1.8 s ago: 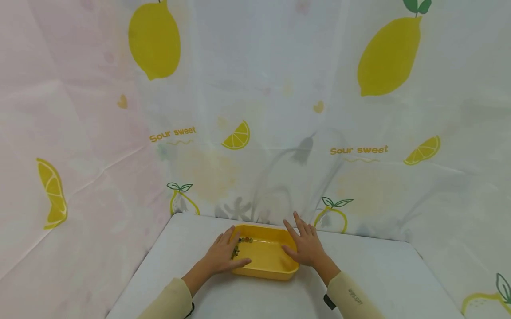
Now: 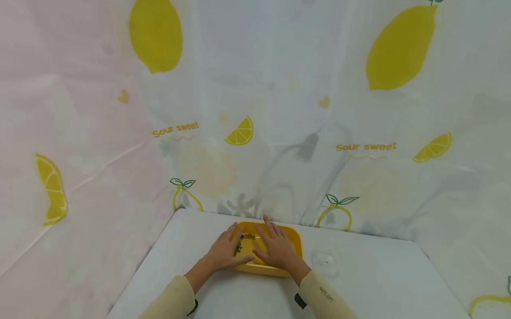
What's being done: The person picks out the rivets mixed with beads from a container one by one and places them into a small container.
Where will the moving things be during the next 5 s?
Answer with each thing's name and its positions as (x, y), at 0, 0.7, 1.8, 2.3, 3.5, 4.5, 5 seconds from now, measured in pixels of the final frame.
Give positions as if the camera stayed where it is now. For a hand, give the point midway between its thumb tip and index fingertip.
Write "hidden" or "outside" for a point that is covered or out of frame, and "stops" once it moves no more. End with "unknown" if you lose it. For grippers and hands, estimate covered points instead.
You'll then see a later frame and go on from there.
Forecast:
right hand: (250, 238) (246, 239) (238, 244) (237, 248) stops

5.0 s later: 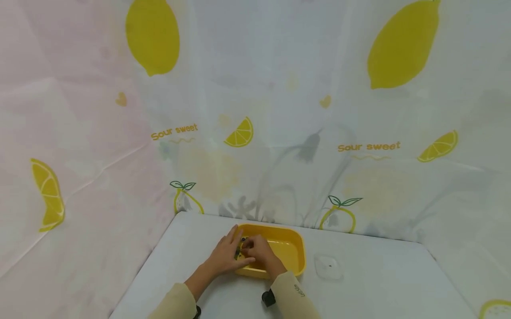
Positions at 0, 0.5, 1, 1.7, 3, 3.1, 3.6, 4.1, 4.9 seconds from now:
small metal rivet: hidden (244, 242) (253, 243) (258, 241) (294, 242) (295, 243) (297, 244) (309, 243) (329, 244)
right hand: (237, 252) (240, 247) (248, 243) (253, 241) (291, 245) (292, 246) (293, 246) (306, 244) (325, 247)

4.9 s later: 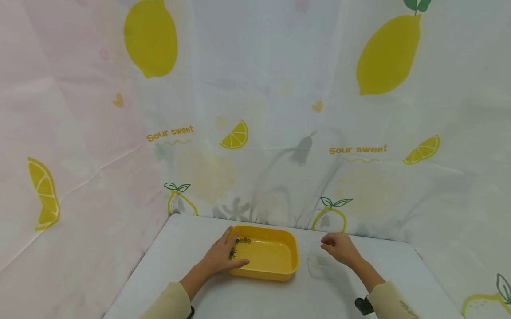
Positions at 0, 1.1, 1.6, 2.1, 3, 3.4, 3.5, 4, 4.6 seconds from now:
small metal rivet: (321, 244) (326, 247) (324, 248) (324, 250) (323, 253) (323, 253) (321, 253) (320, 253) (318, 257)
right hand: (318, 246) (323, 250) (322, 251) (321, 253) (320, 256) (320, 257) (319, 257) (318, 255) (326, 242)

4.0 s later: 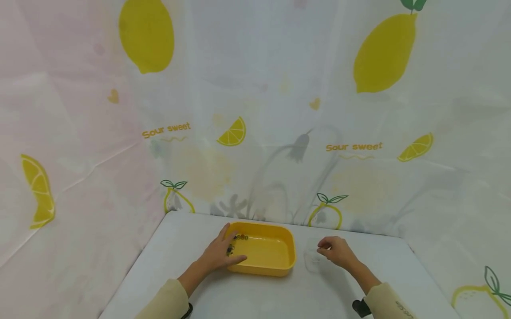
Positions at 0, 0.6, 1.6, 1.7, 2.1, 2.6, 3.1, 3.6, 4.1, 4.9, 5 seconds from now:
right hand: (314, 251) (323, 238) (342, 237) (345, 238) (348, 239) (345, 236) (338, 234) (326, 229) (313, 228) (290, 229) (288, 228)

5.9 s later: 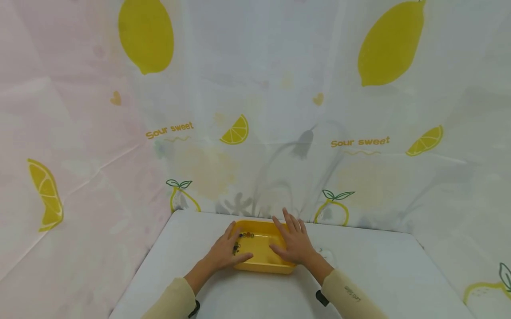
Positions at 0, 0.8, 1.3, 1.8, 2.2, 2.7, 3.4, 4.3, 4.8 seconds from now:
right hand: (267, 232) (248, 236) (239, 239) (236, 243) (235, 248) stops

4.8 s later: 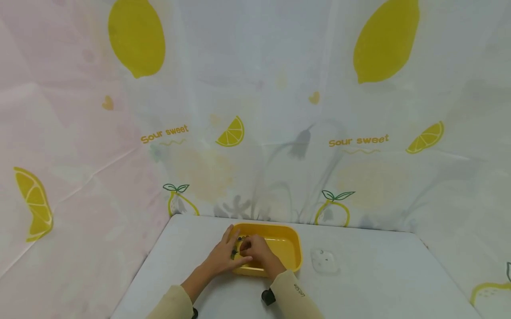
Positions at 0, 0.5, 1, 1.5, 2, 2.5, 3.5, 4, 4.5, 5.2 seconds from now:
small metal rivet: hidden hidden hidden (239, 245) (248, 239) (260, 231) (285, 228) (295, 226) (307, 226) (321, 231)
right hand: (236, 254) (236, 253) (236, 251) (234, 248) (244, 241) (255, 233) (281, 231) (292, 229) (304, 230) (318, 234)

